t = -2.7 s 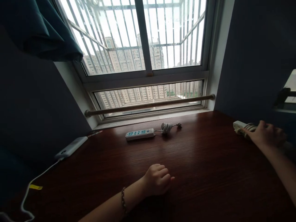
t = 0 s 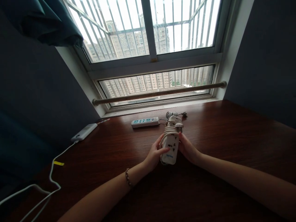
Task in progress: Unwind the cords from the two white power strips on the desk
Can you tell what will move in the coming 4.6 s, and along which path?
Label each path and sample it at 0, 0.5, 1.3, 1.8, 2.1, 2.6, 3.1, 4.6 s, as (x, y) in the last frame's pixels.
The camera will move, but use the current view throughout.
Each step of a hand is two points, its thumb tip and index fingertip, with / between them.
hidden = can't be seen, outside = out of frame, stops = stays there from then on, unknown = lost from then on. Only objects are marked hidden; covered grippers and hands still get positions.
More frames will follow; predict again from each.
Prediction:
large white power strip with thick cord: (172, 141) (169, 138) (171, 132) (180, 131) (179, 129) (163, 133) (159, 131) (167, 140)
left hand: (170, 149)/(167, 134) (164, 144)/(167, 137) (162, 148)/(157, 134) (163, 149)/(167, 135) (168, 146)/(174, 137) (165, 141)/(170, 138) (155, 133)/(166, 134) (169, 144)/(169, 135)
right hand: (179, 132)/(172, 132) (179, 133)/(177, 135) (179, 146)/(169, 136) (192, 121)/(175, 124) (180, 133)/(182, 121) (174, 146)/(173, 138) (180, 146)/(176, 136) (173, 149)/(174, 139)

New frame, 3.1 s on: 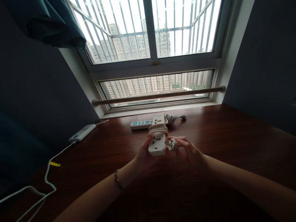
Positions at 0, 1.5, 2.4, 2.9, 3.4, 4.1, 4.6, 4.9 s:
large white power strip with thick cord: (158, 134) (167, 143) (169, 146) (159, 113) (156, 122) (160, 128) (140, 150) (132, 139)
left hand: (154, 136)/(165, 137) (167, 148)/(168, 139) (170, 149)/(170, 145) (165, 110)/(166, 109) (162, 121)/(162, 109) (151, 122)/(155, 110) (138, 100)/(137, 103) (127, 97)/(121, 104)
right hand: (178, 150)/(175, 139) (172, 152)/(172, 142) (175, 134)/(179, 132) (161, 106)/(165, 104) (165, 99)/(166, 99) (171, 94)/(172, 89) (165, 94)/(161, 89) (197, 76)/(196, 81)

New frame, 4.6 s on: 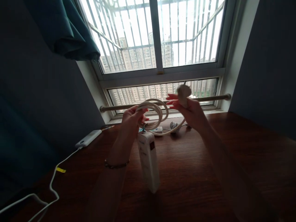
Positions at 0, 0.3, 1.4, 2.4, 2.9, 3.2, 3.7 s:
large white power strip with thick cord: (149, 160) (141, 148) (147, 144) (154, 145) (151, 142) (144, 129) (137, 138)
left hand: (147, 109)/(146, 112) (136, 106)/(130, 112) (148, 111)/(148, 106) (155, 116)/(160, 110) (163, 131)/(162, 129) (148, 135)/(145, 128) (150, 145)/(152, 135)
right hand: (174, 104)/(170, 99) (205, 88)/(204, 92) (156, 121)/(165, 123) (163, 117)/(167, 103) (185, 92)/(181, 97) (198, 103)/(203, 102) (212, 123)/(214, 122)

